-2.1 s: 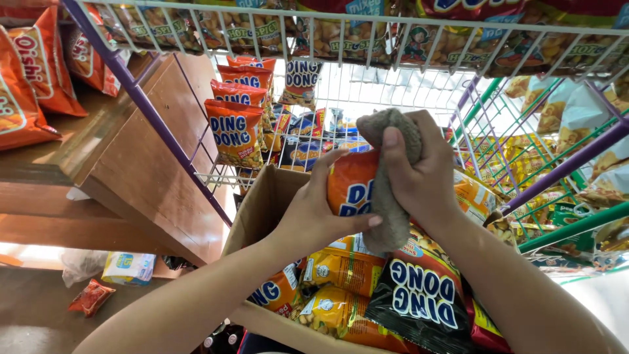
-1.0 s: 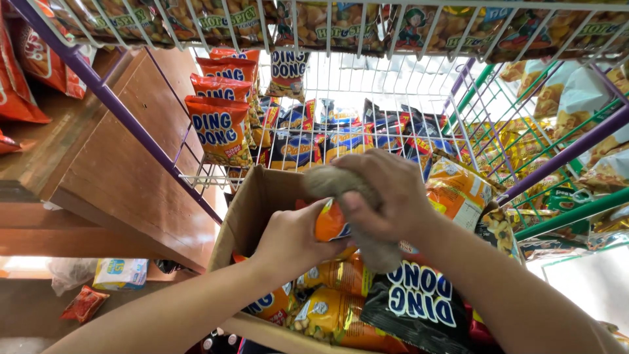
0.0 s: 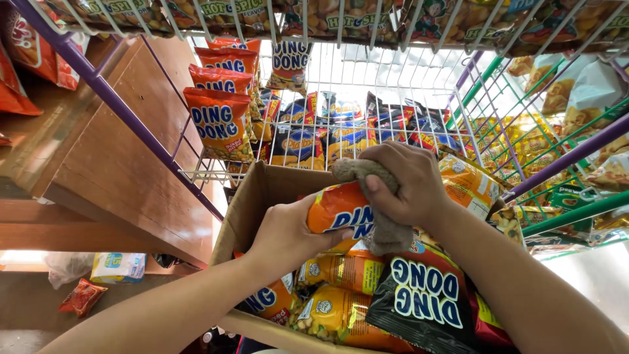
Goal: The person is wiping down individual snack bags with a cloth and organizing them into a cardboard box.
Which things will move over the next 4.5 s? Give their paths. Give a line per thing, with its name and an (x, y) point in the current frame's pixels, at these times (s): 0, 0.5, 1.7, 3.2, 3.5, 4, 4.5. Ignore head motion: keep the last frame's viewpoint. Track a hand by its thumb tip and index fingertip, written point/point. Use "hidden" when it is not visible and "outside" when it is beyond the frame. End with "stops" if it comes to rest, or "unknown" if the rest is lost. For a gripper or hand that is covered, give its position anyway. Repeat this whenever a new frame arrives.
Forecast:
gray-brown cloth: (378, 200) (381, 199) (392, 173) (361, 182) (375, 176) (355, 201) (340, 189)
orange Ding Dong snack bag: (344, 212) (342, 209) (348, 214) (320, 179) (331, 184) (326, 217) (314, 204)
left hand: (350, 233)/(339, 200) (346, 232)/(335, 201) (346, 233)/(327, 189) (327, 200)/(318, 178) (323, 207)/(330, 183) (339, 248)/(336, 200) (332, 224)/(326, 196)
right hand: (363, 181)/(364, 160) (368, 175)/(367, 155) (411, 131)/(394, 131) (376, 162)/(368, 126) (356, 177)/(379, 128) (339, 220)/(346, 163) (346, 217)/(345, 164)

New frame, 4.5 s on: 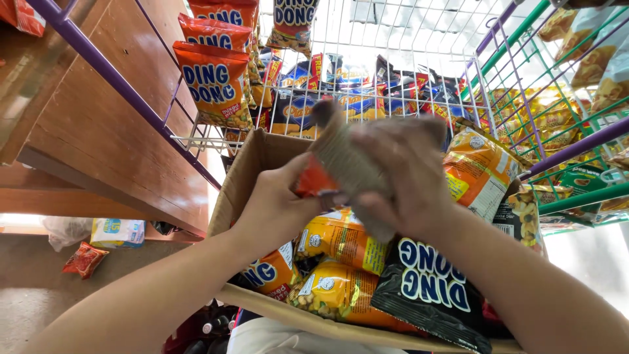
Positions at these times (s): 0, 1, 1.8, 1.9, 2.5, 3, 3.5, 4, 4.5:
gray-brown cloth: (354, 165) (359, 160) (369, 139) (320, 163) (333, 168) (387, 177) (401, 171) (387, 193) (350, 161)
orange Ding Dong snack bag: (319, 179) (323, 177) (312, 134) (319, 128) (307, 142) (336, 146) (350, 180) (334, 185) (299, 144)
left hand: (340, 203)/(333, 171) (335, 194)/(331, 164) (300, 146)/(304, 129) (302, 154)/(310, 138) (290, 141)/(313, 139) (319, 164)/(314, 130) (332, 210)/(338, 157) (355, 220)/(344, 161) (305, 143)/(305, 133)
right hand: (359, 197)/(361, 136) (362, 173)/(361, 124) (387, 137)/(395, 93) (318, 196)/(321, 144) (328, 185)/(322, 132) (408, 99)/(394, 92) (369, 150)/(389, 120) (367, 176)/(381, 151) (356, 149)/(371, 99)

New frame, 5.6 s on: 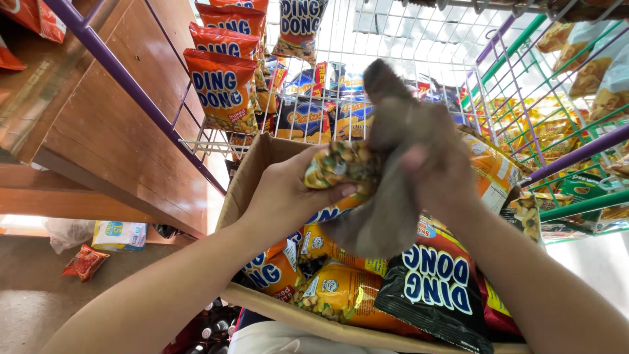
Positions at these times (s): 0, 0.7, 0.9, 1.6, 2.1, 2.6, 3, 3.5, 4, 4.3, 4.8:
gray-brown cloth: (388, 172) (362, 203) (406, 182) (388, 203) (365, 213) (348, 219) (355, 211) (385, 194) (399, 177) (357, 183) (381, 185)
orange Ding Dong snack bag: (341, 179) (334, 188) (344, 182) (347, 138) (326, 198) (321, 203) (325, 190) (334, 180) (342, 178) (328, 189) (333, 177)
left hand: (350, 188)/(341, 154) (343, 206)/(343, 161) (348, 203)/(343, 155) (350, 201)/(312, 121) (330, 178)/(335, 139) (333, 192)/(344, 183) (328, 181)/(334, 139) (321, 168)/(328, 122) (330, 183)/(342, 132) (326, 181)/(333, 133) (329, 179)/(333, 128)
right hand: (390, 160)/(394, 111) (364, 156)/(364, 150) (435, 93)/(409, 106) (377, 157)/(375, 145) (348, 185)/(346, 128) (330, 190)/(315, 160) (346, 169)/(331, 144) (385, 131)/(374, 109) (393, 127)/(387, 109) (352, 170)/(342, 148) (371, 148)/(369, 104)

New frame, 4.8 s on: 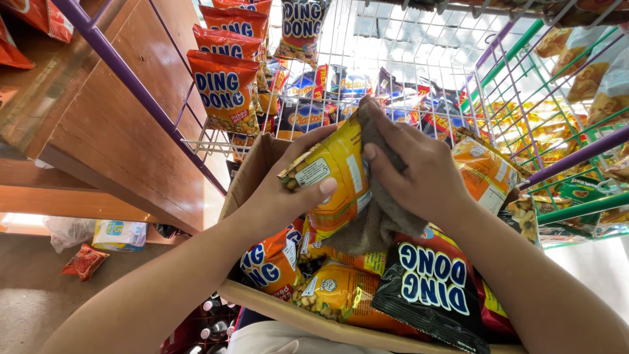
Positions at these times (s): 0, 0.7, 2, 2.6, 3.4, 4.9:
gray-brown cloth: (381, 187) (349, 168) (373, 167) (356, 161) (406, 168) (374, 165)
orange Ding Dong snack bag: (334, 179) (320, 178) (329, 178) (354, 158) (350, 200) (313, 162)
left hand: (331, 180)/(335, 130) (298, 148)/(308, 139) (344, 195)/(342, 163) (332, 187)/(336, 166) (295, 184)/(298, 106) (311, 150)/(315, 137)
right hand: (372, 150)/(371, 108) (350, 171)/(344, 122) (340, 203)/(343, 134) (340, 187)/(333, 141) (389, 142)/(388, 120) (355, 181)/(353, 135)

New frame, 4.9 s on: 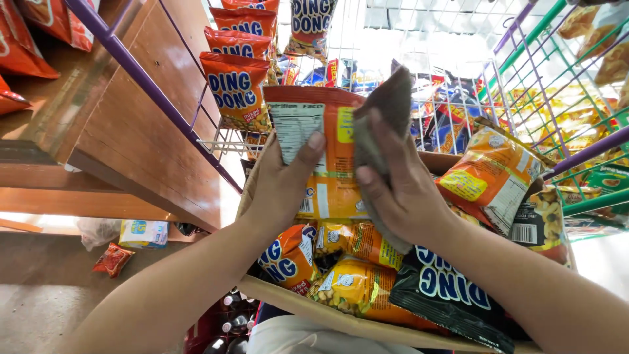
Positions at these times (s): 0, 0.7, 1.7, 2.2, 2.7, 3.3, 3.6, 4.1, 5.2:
gray-brown cloth: (381, 143) (376, 170) (383, 247) (309, 253) (221, 214) stops
orange Ding Dong snack bag: (324, 152) (318, 140) (353, 167) (381, 156) (222, 86) (219, 100) (205, 102) (214, 101) (222, 111)
orange Ding Dong snack bag: hidden hidden hidden hidden (300, 169) (300, 169) (300, 169) (300, 169) (342, 168)
left hand: (322, 140)/(325, 128) (293, 123)/(314, 116) (305, 137)/(314, 107) (319, 186)/(312, 120) (228, 118)/(200, 80) (206, 98)/(173, 68) (221, 111)/(182, 74) (251, 111)/(203, 77) (376, 223)/(380, 216)
right hand: (366, 169)/(363, 123) (365, 165)/(364, 133) (385, 195)/(374, 172) (357, 192)/(388, 125) (318, 230)/(321, 146) (319, 240)/(296, 210) (325, 242)/(304, 215) (327, 244)/(304, 217) (318, 276)/(308, 258)

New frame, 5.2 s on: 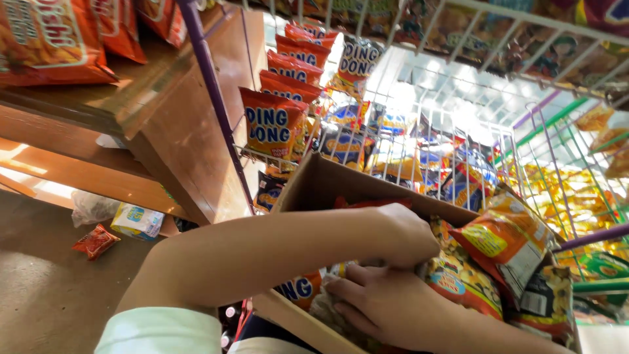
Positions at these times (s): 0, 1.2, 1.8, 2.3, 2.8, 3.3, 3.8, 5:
gray-brown cloth: (334, 310) (451, 208) (492, 175) (483, 182) (487, 189) (471, 190) (478, 196) (472, 184)
orange Ding Dong snack bag: (378, 208) (395, 243) (432, 190) (438, 220) (451, 221) (437, 221) (441, 224) (435, 213)
left hand: (400, 269)/(404, 264) (383, 299)/(418, 229) (420, 146)/(452, 148) (440, 244)/(457, 177) (442, 250)/(464, 190) (429, 242)/(452, 194) (427, 245)/(459, 192) (418, 234)/(452, 184)
right hand: (340, 310)/(331, 289) (492, 158)/(473, 163) (462, 216)/(501, 168) (484, 178)/(495, 146) (504, 173)/(502, 154) (481, 180)/(486, 166) (483, 185)/(488, 167) (473, 182)/(479, 165)

